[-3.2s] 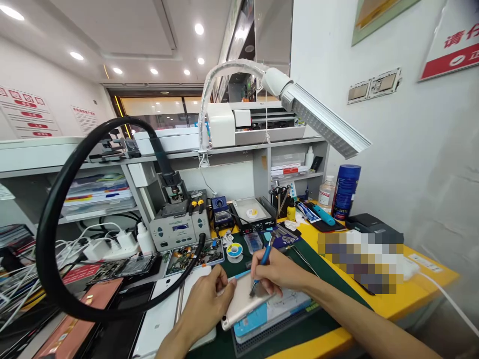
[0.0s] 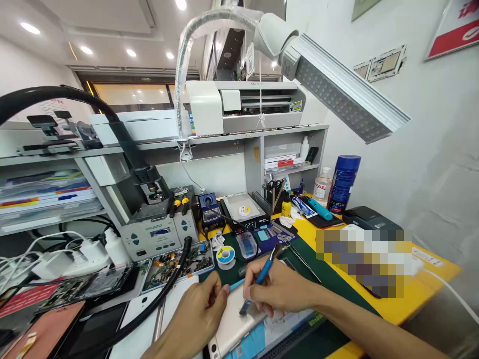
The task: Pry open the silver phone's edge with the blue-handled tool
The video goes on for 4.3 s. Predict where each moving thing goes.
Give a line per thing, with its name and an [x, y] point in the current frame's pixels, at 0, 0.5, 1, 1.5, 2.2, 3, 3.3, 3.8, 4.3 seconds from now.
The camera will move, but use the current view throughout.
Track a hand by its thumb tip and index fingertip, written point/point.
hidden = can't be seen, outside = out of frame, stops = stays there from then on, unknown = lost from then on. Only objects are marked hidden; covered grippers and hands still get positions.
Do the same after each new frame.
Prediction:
blue-handled scraper tool: [263, 275] [262, 275] [264, 271] [265, 269] [267, 259] [264, 262] [264, 262] [262, 267] [262, 271]
silver phone: [237, 319] [236, 317] [238, 317] [236, 307] [239, 300] [239, 302] [238, 303] [236, 300] [233, 300]
left hand: [229, 283]/[216, 303] [227, 282]/[217, 302] [228, 294]/[220, 304] [228, 337]/[237, 299] [228, 353]/[238, 285] [225, 339]/[235, 283] [229, 337]/[239, 280] [230, 349]/[231, 278] [225, 325]/[235, 285]
right hand: [249, 297]/[250, 295] [248, 294]/[249, 293] [254, 289]/[254, 289] [253, 289]/[252, 288] [251, 271]/[252, 273] [247, 275]/[249, 276] [246, 274]/[249, 276] [243, 281]/[247, 281] [246, 284]/[249, 284]

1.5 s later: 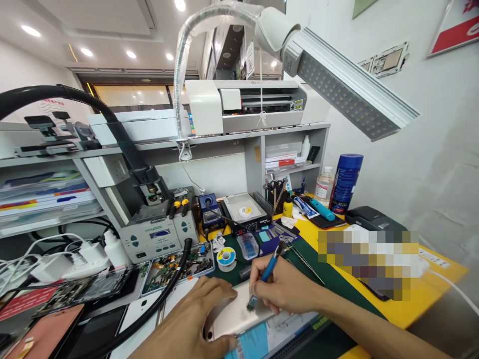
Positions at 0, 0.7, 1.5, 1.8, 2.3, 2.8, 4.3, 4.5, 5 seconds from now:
blue-handled scraper tool: [267, 271] [269, 261] [267, 264] [266, 264] [264, 269] [264, 273] stops
left hand: [230, 342]/[239, 302] [230, 358]/[240, 288] [226, 344]/[236, 285] [231, 342]/[241, 282] [232, 355]/[232, 280] [226, 330]/[236, 287] [222, 294]/[236, 283] stops
right hand: [256, 292]/[254, 291] [253, 273]/[254, 276] [249, 277]/[251, 279] [248, 277]/[251, 279] [245, 284]/[249, 284] [248, 287]/[251, 287] [248, 288]/[251, 287] [249, 289]/[252, 289] [247, 293]/[250, 292]

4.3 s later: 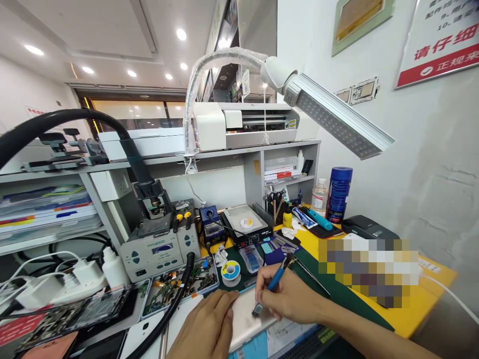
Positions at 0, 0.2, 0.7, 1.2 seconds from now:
right hand: [257, 301]/[260, 299] [258, 302]/[261, 302] [257, 306]/[260, 306] [252, 309]/[254, 307]

